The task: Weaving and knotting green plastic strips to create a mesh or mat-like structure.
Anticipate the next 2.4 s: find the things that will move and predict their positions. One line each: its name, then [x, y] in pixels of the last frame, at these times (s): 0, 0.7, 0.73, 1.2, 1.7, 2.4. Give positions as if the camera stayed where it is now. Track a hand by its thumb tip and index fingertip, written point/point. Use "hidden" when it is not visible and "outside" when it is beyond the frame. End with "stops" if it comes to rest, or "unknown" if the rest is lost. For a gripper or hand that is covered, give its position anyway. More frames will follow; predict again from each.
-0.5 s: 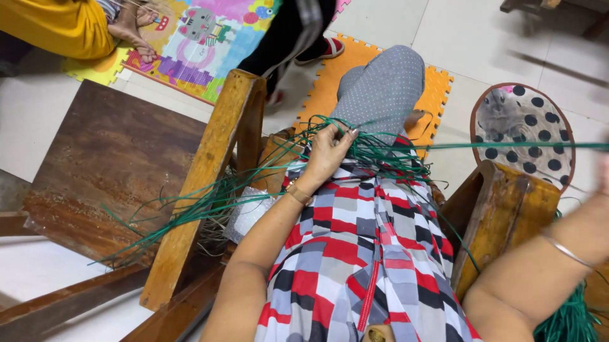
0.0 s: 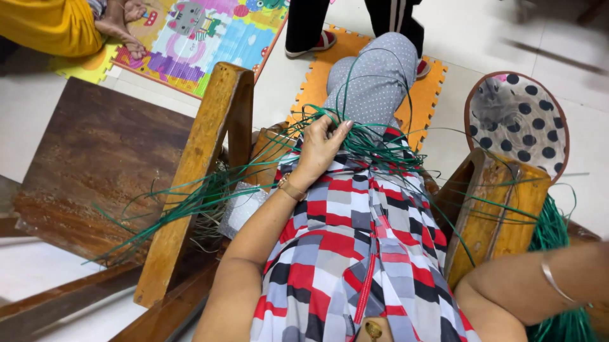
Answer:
green plastic strip weaving: [360, 143] [353, 148] [353, 148] [343, 142] [339, 141] [296, 143]
left hand: [347, 123]/[339, 130] [351, 128]/[339, 137] [351, 128]/[339, 137] [324, 85]/[320, 83] [228, 69]/[219, 88] [145, 108]/[148, 117]
right hand: [548, 170]/[548, 165] [355, 142]/[358, 138] [357, 137]/[361, 132] [359, 163]/[368, 162] [355, 170]/[371, 147] [294, 170]/[295, 162]

